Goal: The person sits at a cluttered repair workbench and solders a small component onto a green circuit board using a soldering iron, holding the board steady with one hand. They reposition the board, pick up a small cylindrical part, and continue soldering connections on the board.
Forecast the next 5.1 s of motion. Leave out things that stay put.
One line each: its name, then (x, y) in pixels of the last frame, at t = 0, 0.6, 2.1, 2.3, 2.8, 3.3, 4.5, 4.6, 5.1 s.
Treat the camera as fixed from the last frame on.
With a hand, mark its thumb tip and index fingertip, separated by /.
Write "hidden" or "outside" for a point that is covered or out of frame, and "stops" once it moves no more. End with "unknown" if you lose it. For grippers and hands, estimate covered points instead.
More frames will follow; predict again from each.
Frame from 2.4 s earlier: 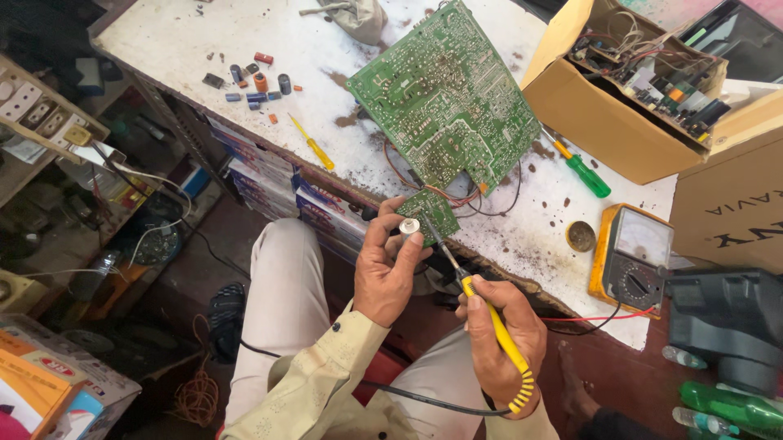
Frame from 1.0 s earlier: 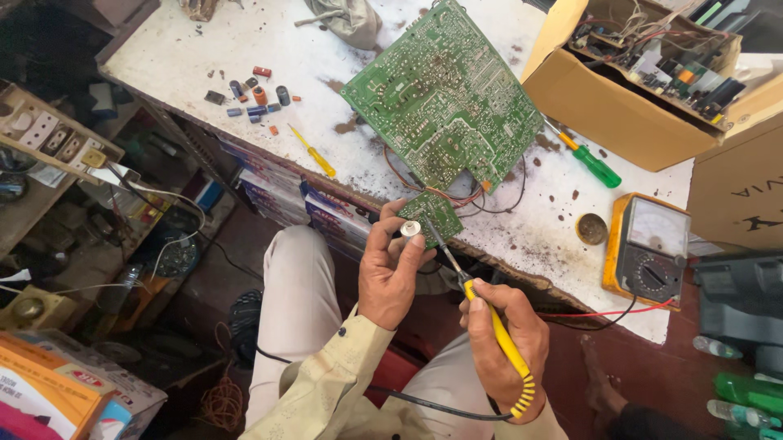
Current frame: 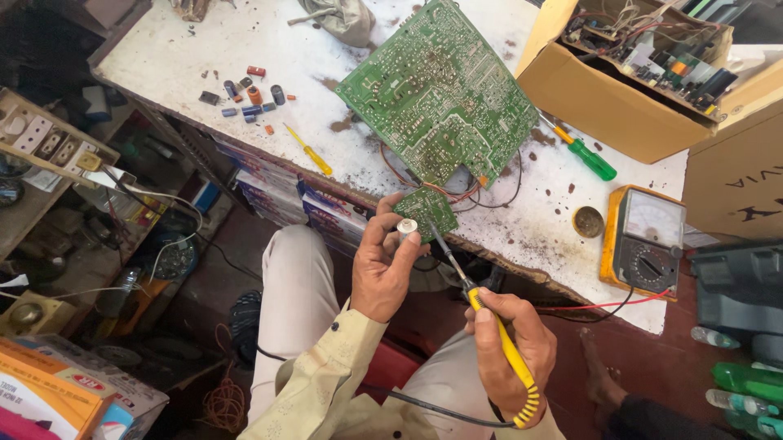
yellow-handled soldering iron: (480, 303) (475, 299) (465, 291) (463, 292) (462, 292) (465, 300) (457, 293) stops
right hand: (485, 311)/(483, 293) (481, 308)/(478, 289) (466, 299)/(464, 281) (465, 301)/(463, 283) (464, 300)/(464, 283) (471, 309)/(469, 291) (460, 302)/(459, 284) stops

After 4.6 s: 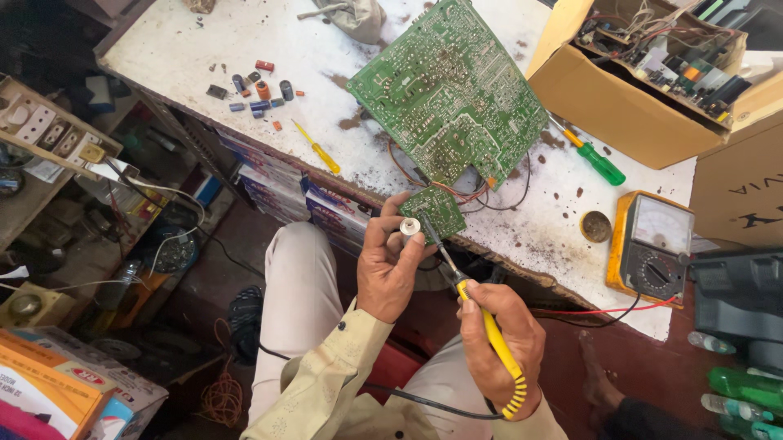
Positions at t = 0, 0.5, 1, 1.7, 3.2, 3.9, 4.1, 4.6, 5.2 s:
yellow-handled soldering iron: (467, 295) (470, 292) (469, 293) (470, 297) (463, 293) (557, 305) (571, 319) (689, 390) (664, 315)
small white cylindrical solder spool: (410, 229) (409, 229) (411, 231) (409, 232) (410, 228) (269, 227) (237, 227) (546, 287) (598, 221)
left hand: (418, 237)/(410, 223) (418, 237)/(408, 226) (420, 239)/(410, 226) (419, 241)/(408, 225) (415, 236)/(407, 223) (147, 288)/(120, 268) (242, 235)/(232, 230) (544, 294)/(539, 278) (610, 223)/(590, 220)
right hand: (469, 304)/(469, 286) (470, 303)/(470, 283) (470, 304)/(471, 284) (472, 307)/(474, 288) (465, 303)/(465, 286) (559, 291)/(564, 281) (576, 319)/(575, 310) (698, 406)/(701, 387) (668, 320)/(665, 309)

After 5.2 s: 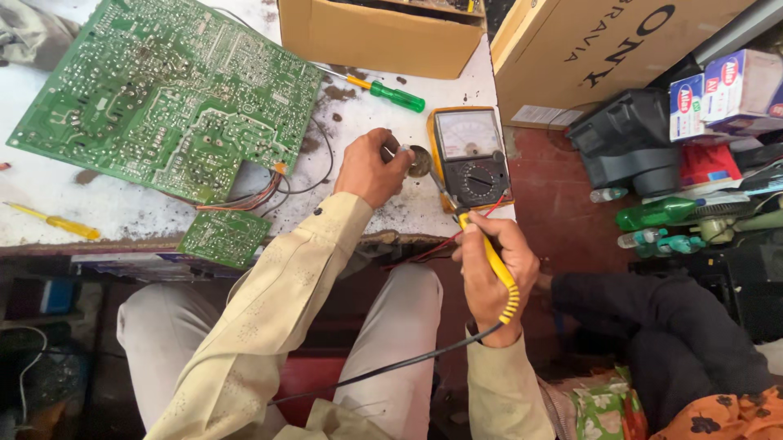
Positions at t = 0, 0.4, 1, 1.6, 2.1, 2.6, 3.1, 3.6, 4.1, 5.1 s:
yellow-handled soldering iron: (469, 225) (450, 211) (464, 214) (379, 265) (354, 273) (350, 274) (346, 278) (332, 287) (327, 292) (321, 294)
small green circuit board: (225, 236) (225, 236) (225, 236) (225, 236) (230, 229) (220, 225) stops
small white cylindrical solder spool: (401, 155) (396, 155) (394, 154) (215, 280) (225, 277) (203, 267) (187, 265) stops
left hand: (410, 153)/(397, 157) (409, 155)/(393, 155) (411, 154)/(391, 143) (217, 287)/(211, 271) (224, 283)/(217, 261) (208, 277)/(196, 257) (196, 273)/(189, 254) (200, 263)/(186, 249) (201, 267)/(184, 260) (199, 265)/(184, 256)
right hand: (472, 228)/(469, 219) (452, 209)/(449, 203) (472, 212)/(468, 215) (394, 268)/(390, 257) (369, 278)/(365, 262) (365, 282)/(361, 264) (359, 285)/(355, 266) (345, 294)/(340, 276) (339, 299)/(334, 280) (334, 302)/(327, 283)

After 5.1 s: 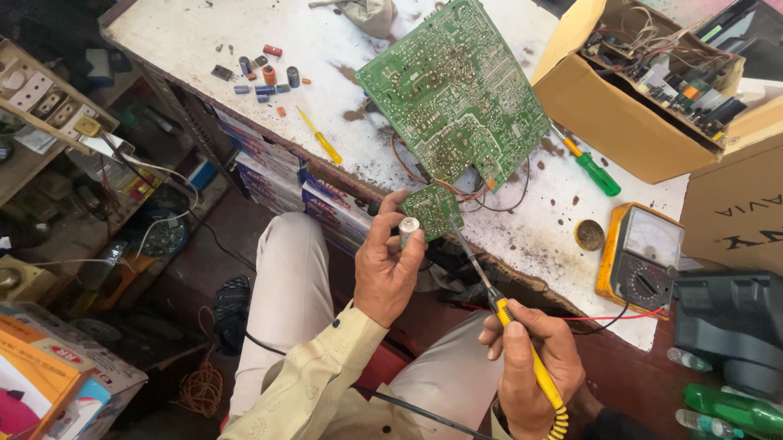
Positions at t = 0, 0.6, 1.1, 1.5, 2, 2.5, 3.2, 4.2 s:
yellow-handled soldering iron: (505, 313) (476, 298) (474, 294) (471, 291) (472, 289) (471, 291) (492, 311) (477, 296)
right hand: (516, 326)/(514, 307) (484, 310)/(481, 291) (482, 304)/(481, 286) (478, 301)/(476, 282) (475, 297)/(476, 278) (470, 301)/(471, 283) (499, 320)/(496, 304) (483, 305)/(480, 288)

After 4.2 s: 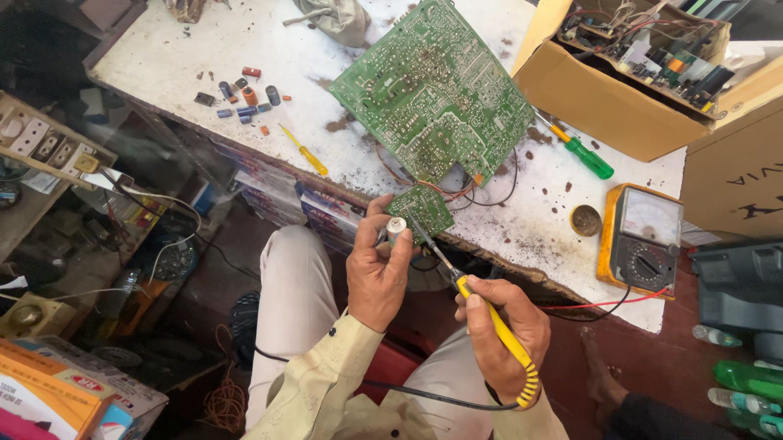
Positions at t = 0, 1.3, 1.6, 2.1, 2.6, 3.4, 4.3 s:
yellow-handled soldering iron: (469, 290) (464, 285) (464, 285) (463, 284) (522, 322) (562, 324) (551, 320)
small white cylindrical solder spool: (396, 229) (395, 229) (397, 230) (396, 229) (312, 232) (390, 250) (405, 234)
left hand: (406, 234)/(398, 219) (406, 233)/(394, 217) (407, 236)/(391, 224) (405, 234)/(390, 222) (310, 240)/(300, 201) (386, 261)/(383, 241) (413, 241)/(404, 225)
right hand: (475, 298)/(471, 281) (466, 296)/(464, 277) (467, 295)/(465, 277) (468, 294)/(464, 276) (537, 322)/(529, 306) (581, 344)/(575, 326) (566, 338)/(565, 314)

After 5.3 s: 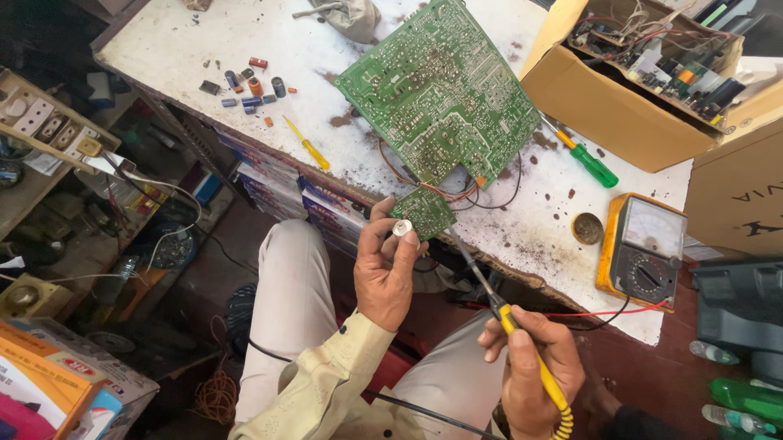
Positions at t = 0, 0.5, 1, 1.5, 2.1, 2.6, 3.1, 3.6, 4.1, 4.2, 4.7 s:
yellow-handled soldering iron: (509, 319) (469, 291) (465, 286) (462, 286) (460, 287) (461, 286) (466, 286) (527, 347) (583, 330) (581, 333) (566, 323)
small white cylindrical solder spool: (403, 230) (400, 228) (400, 226) (401, 227) (400, 227) (402, 227) (404, 226) (294, 252) (289, 235) (354, 243) (406, 230)
left hand: (412, 239)/(402, 223) (409, 237)/(401, 222) (409, 236)/(400, 221) (410, 237)/(399, 218) (409, 236)/(399, 220) (410, 236)/(401, 220) (410, 234)/(402, 219) (269, 248)/(284, 214) (287, 240)/(285, 229) (344, 247)/(343, 228) (409, 237)/(406, 222)
right hand: (519, 335)/(518, 313) (476, 303)/(472, 284) (470, 297)/(467, 279) (467, 296)/(465, 277) (464, 296)/(463, 277) (466, 295)/(464, 277) (470, 294)/(468, 278) (543, 337)/(542, 316) (597, 349)/(590, 323) (603, 354)/(604, 334) (582, 342)/(578, 323)

